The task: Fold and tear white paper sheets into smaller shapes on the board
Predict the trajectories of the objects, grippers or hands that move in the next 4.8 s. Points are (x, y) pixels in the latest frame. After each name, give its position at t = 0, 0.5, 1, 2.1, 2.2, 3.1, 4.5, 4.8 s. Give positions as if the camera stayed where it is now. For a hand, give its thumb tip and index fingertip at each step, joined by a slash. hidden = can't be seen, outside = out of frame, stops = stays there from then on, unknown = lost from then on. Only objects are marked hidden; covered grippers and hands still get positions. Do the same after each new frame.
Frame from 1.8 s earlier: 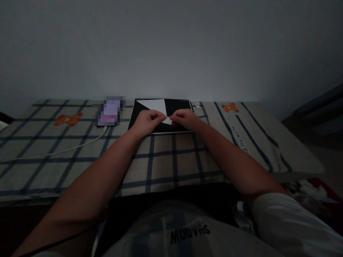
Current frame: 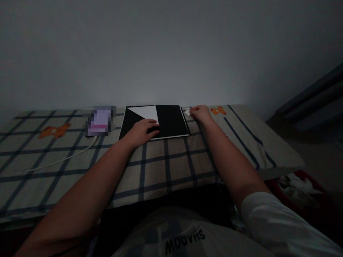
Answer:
large white paper sheet: (148, 113) (150, 114) (155, 120) (163, 121) (163, 121) (158, 116) (159, 120) (158, 120)
left hand: (159, 132)/(160, 127) (159, 132)/(162, 127) (160, 133)/(163, 132) (155, 128)/(157, 127) (155, 128)/(157, 127) (150, 121)/(150, 116) (157, 137)/(160, 127) (156, 129)/(157, 132)
right hand: (190, 113)/(189, 112) (191, 112)/(189, 111) (165, 128)/(161, 124) (167, 124)/(168, 126) (167, 123)/(168, 125) (167, 124)/(164, 117) (164, 132)/(159, 126) (165, 126)/(164, 130)

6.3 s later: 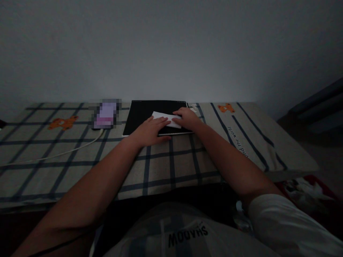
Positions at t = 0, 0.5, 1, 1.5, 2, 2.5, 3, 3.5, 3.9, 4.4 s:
large white paper sheet: (167, 120) (169, 122) (163, 108) (161, 119) (163, 124) (162, 125) (162, 125) (165, 125) (167, 122) (164, 117)
left hand: (170, 138)/(169, 122) (169, 134)/(171, 123) (152, 104)/(150, 100) (159, 112)/(156, 113) (158, 110)/(157, 114) (159, 111)/(155, 116) (155, 108)/(153, 110) (154, 108)/(153, 109) (162, 115)/(159, 118) (158, 113)/(155, 117)
right hand: (174, 119)/(173, 114) (174, 120)/(172, 119) (170, 112)/(171, 110) (166, 111)/(170, 115) (167, 112)/(169, 115) (167, 112)/(169, 116) (167, 113)/(168, 116) (168, 113)/(168, 115) (172, 108)/(172, 110) (168, 110)/(169, 112)

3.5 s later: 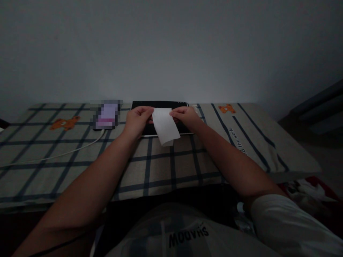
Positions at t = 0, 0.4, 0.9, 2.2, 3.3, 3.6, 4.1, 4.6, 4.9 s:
large white paper sheet: (166, 126) (168, 122) (165, 117) (162, 110) (163, 103) (162, 102) stops
left hand: (155, 109)/(154, 110) (163, 115)/(160, 119) (159, 113)/(156, 117) (158, 111)/(155, 114) (158, 111)/(157, 114) (159, 114)/(156, 116) stops

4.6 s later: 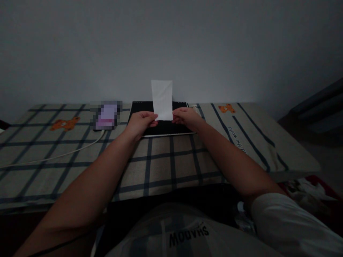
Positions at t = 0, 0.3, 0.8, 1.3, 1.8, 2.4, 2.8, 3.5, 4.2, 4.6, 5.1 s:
large white paper sheet: (162, 101) (162, 100) (163, 99) (162, 107) (164, 114) (164, 118) (164, 121) (164, 123) (165, 125) (167, 127) (167, 127)

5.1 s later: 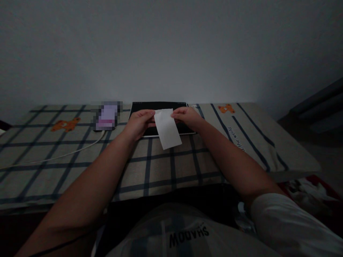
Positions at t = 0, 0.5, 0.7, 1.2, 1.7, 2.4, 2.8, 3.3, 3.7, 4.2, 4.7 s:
large white paper sheet: (167, 128) (166, 127) (164, 129) (166, 130) (166, 129) (167, 127) (166, 125) (164, 120) stops
left hand: (157, 111)/(157, 113) (157, 114)/(154, 115) (157, 115)/(155, 115) (158, 115)/(155, 115) (159, 115)/(157, 115) (162, 118)/(159, 119) (160, 117)/(159, 116) (163, 122)/(162, 120) (160, 120)/(160, 116) (158, 121)/(159, 115) (157, 120)/(158, 112)
right hand: (169, 116)/(171, 117) (169, 117)/(171, 116) (168, 117)/(171, 116) (169, 116)/(172, 115) (170, 114)/(172, 114) (171, 112)/(173, 112) (172, 112)/(174, 112) (175, 112)/(175, 110) (177, 113)/(178, 111) (176, 120)/(172, 108) (174, 116)/(170, 110)

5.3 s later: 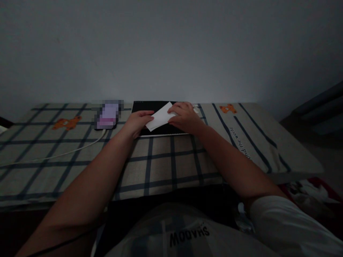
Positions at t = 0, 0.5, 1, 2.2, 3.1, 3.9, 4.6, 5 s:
large white paper sheet: (160, 117) (161, 120) (161, 118) (163, 121) (165, 124) stops
left hand: (155, 118)/(154, 112) (158, 118)/(160, 112) (166, 124)/(164, 113) (161, 117)/(154, 101) (159, 116)/(154, 102) (159, 112)/(158, 113) (160, 111)/(156, 115) (159, 110)/(156, 112)

